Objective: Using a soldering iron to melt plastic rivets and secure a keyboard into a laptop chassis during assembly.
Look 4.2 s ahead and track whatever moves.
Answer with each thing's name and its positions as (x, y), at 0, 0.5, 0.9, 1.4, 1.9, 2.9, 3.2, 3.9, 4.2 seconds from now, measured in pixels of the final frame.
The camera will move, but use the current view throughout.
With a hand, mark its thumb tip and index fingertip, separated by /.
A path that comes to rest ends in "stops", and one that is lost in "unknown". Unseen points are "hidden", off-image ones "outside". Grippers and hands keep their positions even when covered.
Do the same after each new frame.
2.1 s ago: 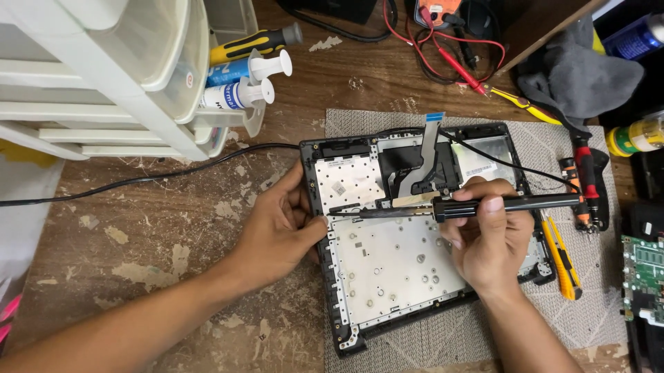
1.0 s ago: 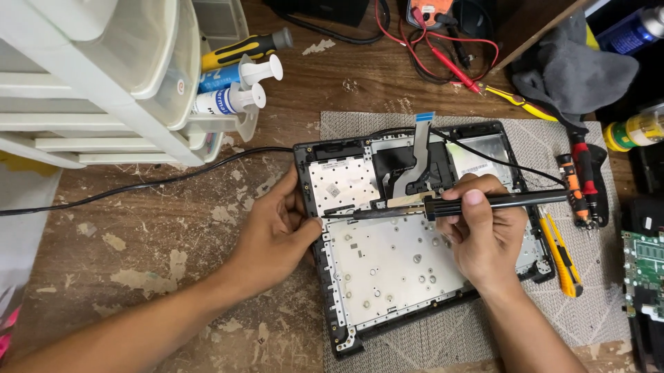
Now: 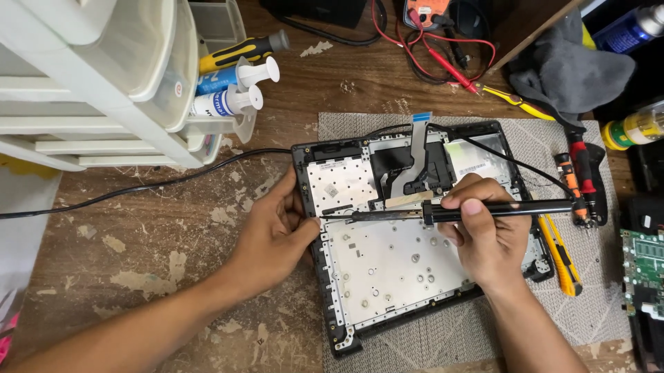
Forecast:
black soldering iron: (440, 212) (445, 215) (439, 214) (438, 215) (437, 216) (456, 217) (467, 212) (467, 220) (464, 223)
left hand: (319, 226)/(301, 165) (311, 228)/(300, 167) (312, 230)/(303, 167) (312, 229)/(301, 167) (312, 229)/(299, 167) (321, 237)/(300, 164) (320, 234)/(297, 165) (317, 232)/(314, 194) (323, 243)/(318, 196)
right hand: (467, 202)/(451, 208) (480, 196)/(457, 204) (475, 196)/(453, 205) (471, 194)/(448, 204) (466, 199)/(443, 206) (485, 204)/(467, 211) (501, 189)/(479, 202) (502, 197)/(476, 209) (498, 199)/(472, 210)

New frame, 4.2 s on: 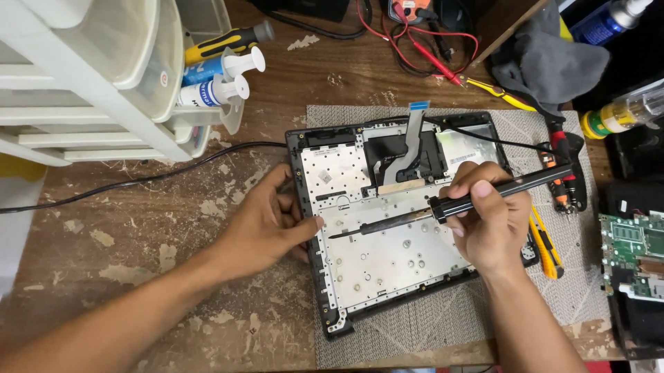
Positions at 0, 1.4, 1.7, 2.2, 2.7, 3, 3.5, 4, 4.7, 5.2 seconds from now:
black soldering iron: (448, 207) (449, 207) (448, 205) (436, 207) (430, 205) (431, 206) (428, 207) stops
left hand: (313, 231)/(307, 186) (310, 231)/(293, 164) (306, 233)/(291, 169) (307, 238)/(286, 173) (299, 241)/(294, 182) (297, 234)/(296, 182) (298, 236)/(298, 181) (299, 236)/(296, 181) (296, 233)/(283, 171) (300, 235)/(290, 170)
right hand: (479, 182)/(456, 195) (481, 184)/(455, 195) (483, 183)/(457, 193) (470, 184)/(445, 194) (465, 184)/(439, 194) (465, 184)/(439, 193) (463, 188)/(435, 193) (460, 186)/(435, 194) (453, 183)/(430, 193) (453, 182)/(428, 194)

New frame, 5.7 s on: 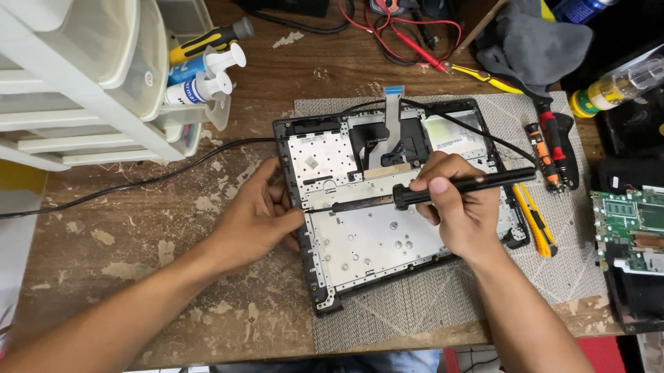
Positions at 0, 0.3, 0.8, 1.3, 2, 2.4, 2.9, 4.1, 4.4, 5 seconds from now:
black soldering iron: (413, 196) (414, 204) (428, 202) (447, 182) (448, 178) (436, 188) (417, 194) (413, 196) stops
black laptop chassis with silver keyboard backplate: (394, 200) (395, 200) (395, 201) (392, 196) (390, 191) (392, 187) stops
left hand: (294, 223)/(273, 164) (294, 222)/(273, 165) (296, 223)/(275, 165) (290, 215)/(269, 156) (297, 213)/(277, 158) (308, 226)/(283, 159) (307, 232)/(282, 158) (305, 226)/(282, 159) (297, 225)/(278, 163) (290, 228)/(285, 168)
right hand: (438, 179)/(417, 190) (437, 193)/(419, 201) (455, 188)/(435, 196) (480, 158)/(456, 171) (479, 149)/(454, 164) (466, 160)/(447, 175) (442, 169)/(424, 183) (436, 171)/(421, 186) stops

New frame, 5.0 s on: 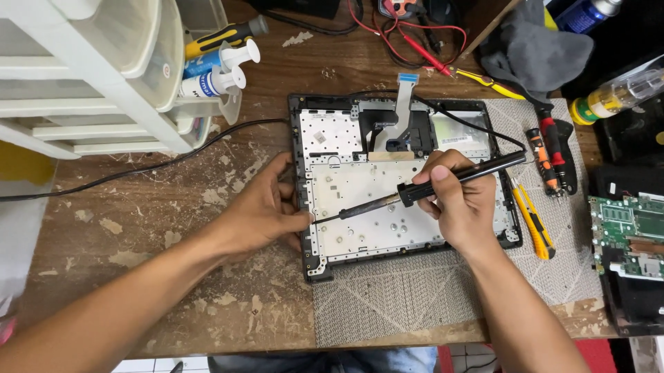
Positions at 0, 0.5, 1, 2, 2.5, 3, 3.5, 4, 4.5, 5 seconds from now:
black soldering iron: (416, 192) (417, 197) (424, 204) (443, 190) (451, 186) (443, 189) (433, 194) (420, 198) stops
left hand: (296, 223)/(292, 164) (299, 223)/(293, 166) (300, 225)/(296, 166) (301, 226)/(293, 168) (305, 225)/(288, 163) (308, 225)/(287, 162) (323, 236)/(287, 164) (301, 235)/(285, 158) (309, 244)/(288, 150) (308, 240)/(289, 151)
right hand: (440, 169)/(421, 185) (439, 172)/(418, 188) (449, 185)/(428, 195) (473, 163)/(452, 177) (483, 157)/(457, 172) (472, 160)/(448, 176) (464, 167)/(440, 183) (447, 172)/(426, 187) (450, 170)/(433, 187) (444, 172)/(425, 188)

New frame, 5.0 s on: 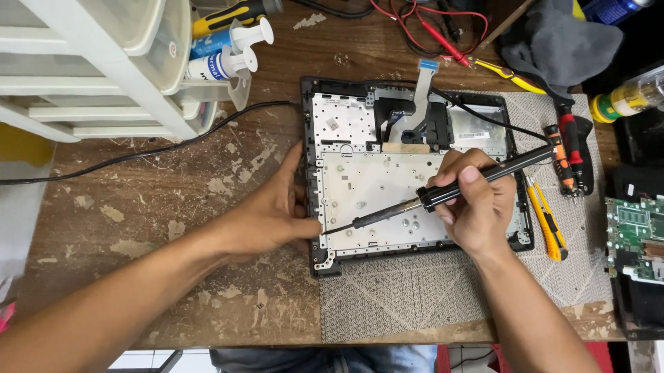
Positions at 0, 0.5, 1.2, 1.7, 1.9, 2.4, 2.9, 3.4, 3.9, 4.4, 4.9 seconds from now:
black soldering iron: (436, 195) (436, 194) (433, 192) (433, 192) (431, 193) (435, 201) (448, 196) (477, 198) (432, 204) (430, 200) (450, 194)
left hand: (317, 234)/(299, 141) (324, 230)/(306, 142) (320, 222)/(305, 138) (321, 225)/(303, 139) (320, 225)/(304, 140) (320, 230)/(302, 139) (318, 231)/(304, 138) (321, 225)/(301, 136) (321, 213)/(293, 144) (316, 210)/(291, 143) (314, 211)/(295, 147)
right hand: (466, 168)/(443, 185) (462, 167)/(443, 184) (458, 167)/(439, 181) (456, 167)/(437, 180) (456, 168)/(436, 183) (459, 180)/(439, 192) (476, 169)/(454, 184) (491, 161)/(476, 184) (437, 168)/(420, 189) (429, 168)/(417, 191) (456, 157)/(439, 181)

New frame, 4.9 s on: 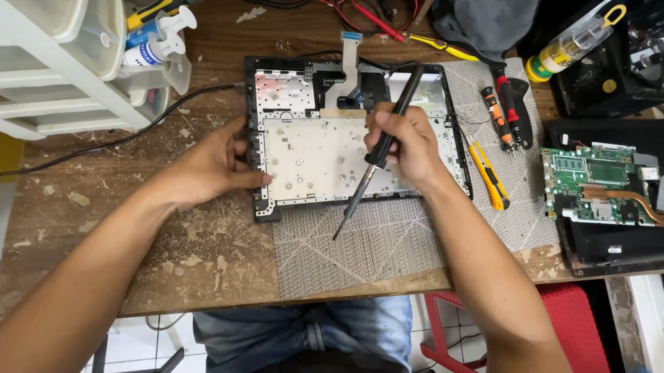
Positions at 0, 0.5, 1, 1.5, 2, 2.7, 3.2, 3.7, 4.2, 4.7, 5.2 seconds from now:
black soldering iron: (380, 151) (447, 81) (477, 20) (442, 56) (407, 131) (389, 148) (381, 167) (383, 185) (369, 187) stops
black laptop chassis with silver keyboard backplate: (355, 140) (340, 167) (335, 174) (335, 176) (337, 175) (329, 176) stops
left hand: (259, 179)/(241, 126) (242, 225)/(228, 132) (235, 230)/(227, 207) (275, 169)/(288, 138) (261, 204)/(295, 173) (301, 224)/(293, 168) (286, 225)/(283, 177) (292, 224)/(288, 173) stops
right hand: (378, 116)/(370, 141) (495, 51)/(450, 64) outside/(488, 1) (488, 16)/(453, 39) (432, 111)/(418, 121) (410, 143)/(401, 140) (403, 167)/(389, 160) (401, 190)/(395, 183) (386, 190)/(379, 185) (383, 188)/(377, 183) (381, 187)/(376, 182)

